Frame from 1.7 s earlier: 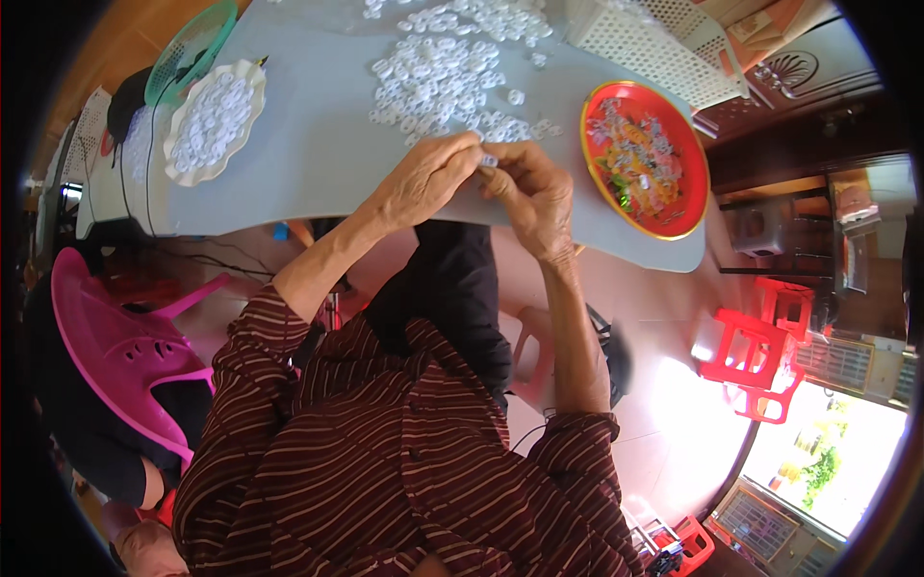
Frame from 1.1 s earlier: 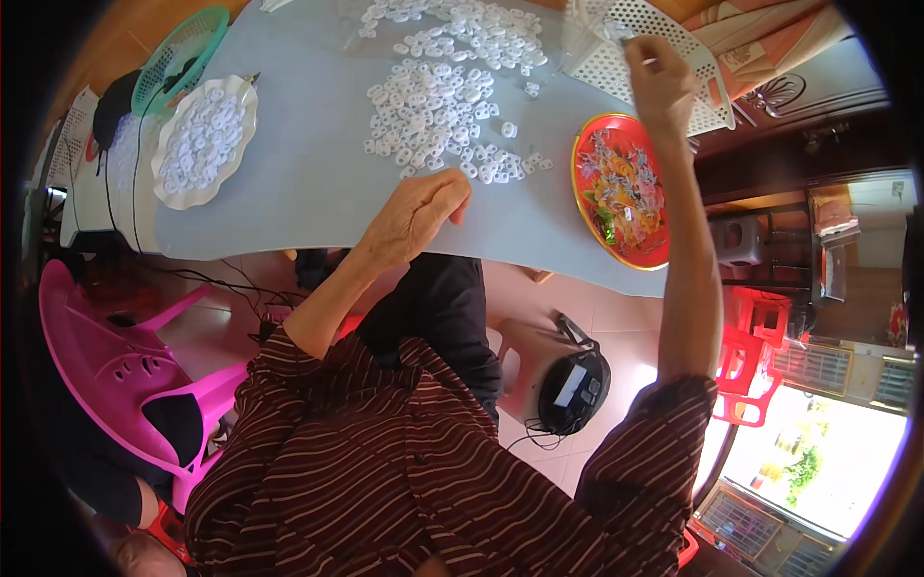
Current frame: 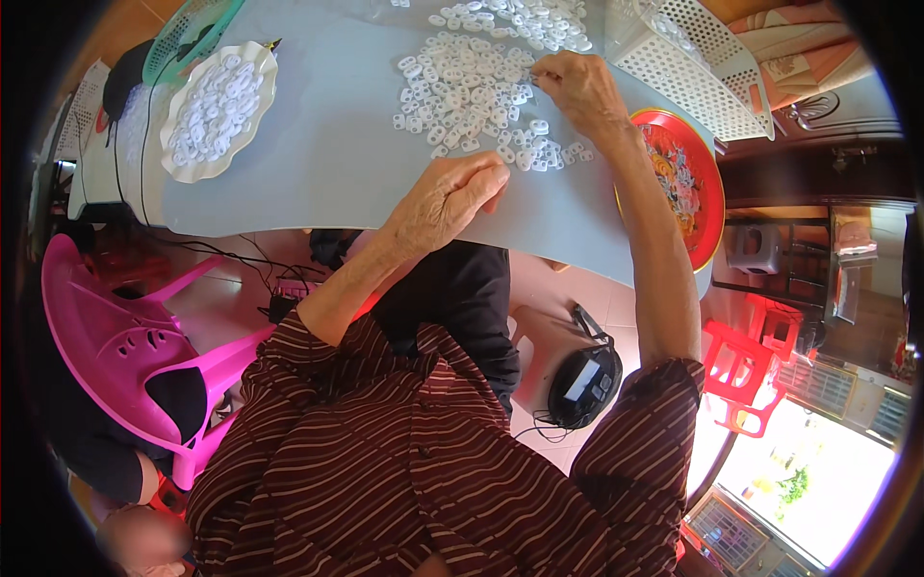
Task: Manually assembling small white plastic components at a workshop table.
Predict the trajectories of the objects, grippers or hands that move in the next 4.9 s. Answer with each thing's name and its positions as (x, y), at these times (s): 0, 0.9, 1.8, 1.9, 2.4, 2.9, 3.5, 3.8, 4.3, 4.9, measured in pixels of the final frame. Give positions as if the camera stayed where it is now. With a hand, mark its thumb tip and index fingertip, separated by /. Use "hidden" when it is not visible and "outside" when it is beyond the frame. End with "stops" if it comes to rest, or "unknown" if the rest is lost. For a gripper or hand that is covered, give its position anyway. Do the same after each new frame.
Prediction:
small white plastic piece: (534, 76) (496, 143) (492, 170) (492, 169) (495, 174) (511, 178) (515, 178) (516, 178) (516, 181) (514, 186)
left hand: (500, 168)/(488, 198) (490, 142)/(493, 151) (490, 178)/(491, 177) (491, 176)/(493, 177) (491, 170)/(495, 173) (504, 177)/(503, 181) (506, 177)/(504, 185) (506, 178)/(505, 186) stops
right hand: (546, 75)/(543, 68) (516, 129)/(507, 143) (531, 100)/(537, 99) (530, 104)/(537, 103) (518, 176)/(514, 172) (534, 169)/(538, 159) (531, 171)/(539, 163) (532, 172)/(542, 162) (529, 170)/(527, 175) (527, 168)/(520, 170)

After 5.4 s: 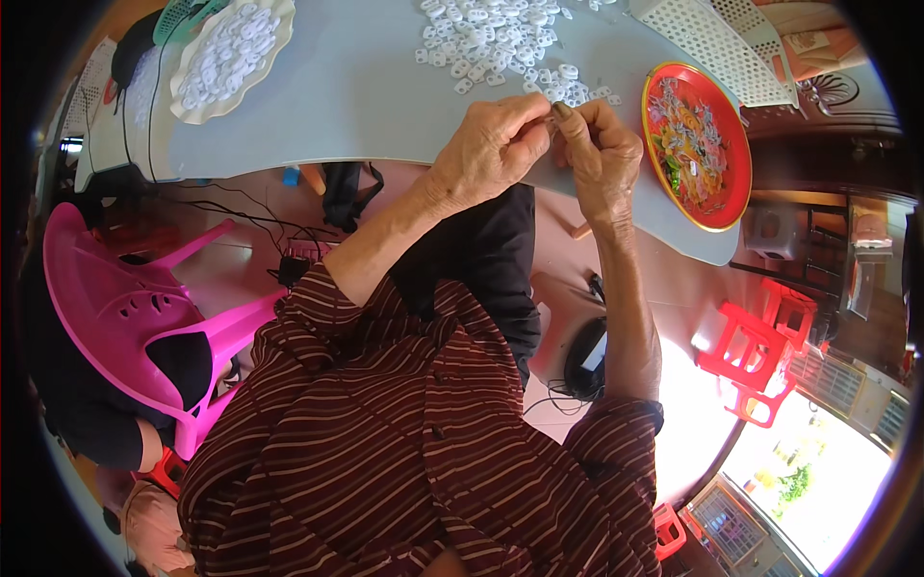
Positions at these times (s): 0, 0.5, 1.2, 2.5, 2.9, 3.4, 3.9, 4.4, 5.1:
small white plastic piece: hidden hidden hidden (532, 95) (547, 98) (556, 96) (551, 97) (553, 101) (545, 104)
left hand: (548, 128)/(545, 127) (543, 120)/(542, 122) (444, 61)/(452, 54) (537, 85)/(541, 91) (544, 87)/(543, 90) (550, 87)/(539, 96) (546, 94)/(530, 103) (551, 94)/(535, 106) (543, 94)/(527, 108)
right hand: (560, 107)/(558, 128) (563, 106)/(561, 120) (541, 119)/(541, 117) (542, 117)/(551, 98) (541, 117)/(556, 93) (551, 112)/(564, 93) (550, 114)/(560, 95) (551, 117)/(560, 96) (525, 125)/(546, 93)

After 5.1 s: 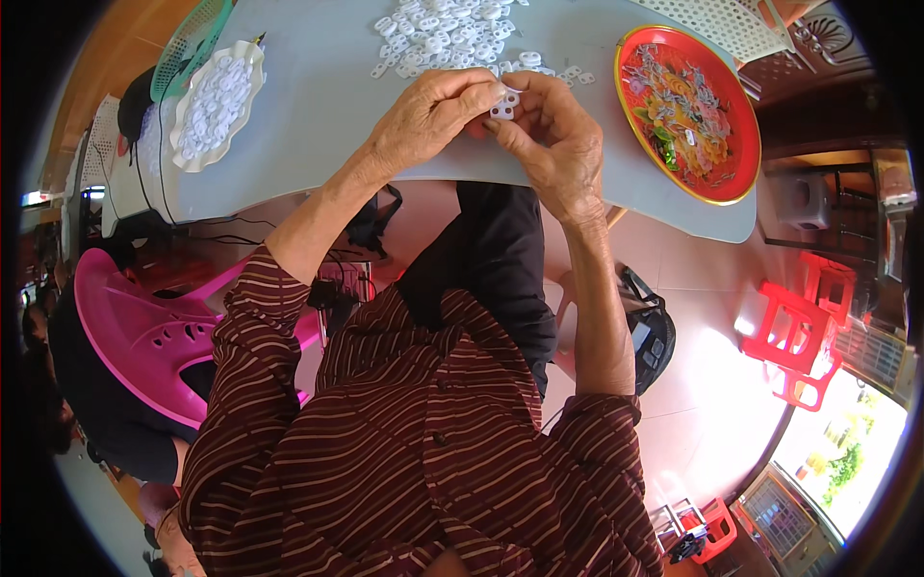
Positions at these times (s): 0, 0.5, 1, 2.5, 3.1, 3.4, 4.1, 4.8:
left hand: (501, 88)/(493, 106) (505, 84)/(500, 97) (489, 90)/(489, 100) (488, 92)/(486, 103) (488, 98)/(484, 108) (482, 92)/(476, 104) (483, 99)/(477, 109) (493, 94)/(486, 115)
right hand: (492, 123)/(508, 86) (513, 113)/(517, 82) (481, 126)/(505, 100) (509, 115)/(515, 86) (508, 114)/(512, 89) (484, 131)/(500, 92) (489, 127)/(504, 100) (499, 120)/(508, 108)

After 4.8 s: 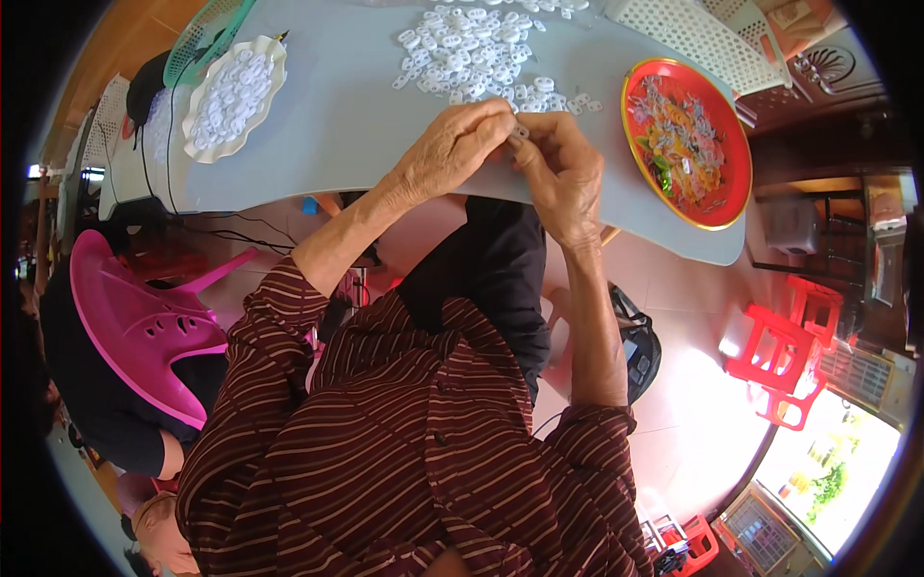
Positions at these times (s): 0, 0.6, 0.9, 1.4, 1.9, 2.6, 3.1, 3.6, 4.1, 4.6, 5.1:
small white plastic piece: hidden hidden hidden hidden hidden hidden (463, 123) (463, 123) (469, 125) (499, 146) hidden
left hand: (508, 116)/(498, 134) (489, 120)/(495, 145) (495, 121)/(499, 144) (498, 122)/(498, 146) (502, 122)/(501, 145) (455, 103)/(467, 113) (437, 80)/(440, 79) (451, 138)/(451, 133) (463, 130)/(457, 122) (475, 149)/(482, 129) (491, 145)/(493, 137)
right hand: (511, 140)/(520, 129) (637, 5)/(635, 5) (555, 57)/(549, 52) (536, 75)/(535, 74) (532, 73)/(536, 71) (526, 66)/(529, 66) (527, 67)/(529, 63) (533, 119)/(538, 113) (541, 126)/(545, 123) (530, 118)/(537, 119) (529, 120)/(530, 115)

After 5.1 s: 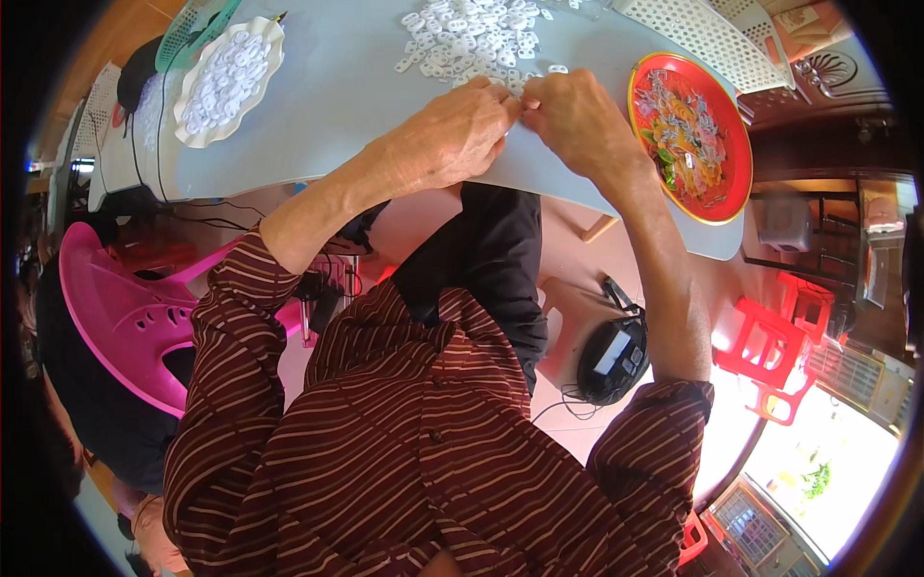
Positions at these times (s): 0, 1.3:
left hand: (494, 133)/(497, 124) (509, 115)/(515, 122)

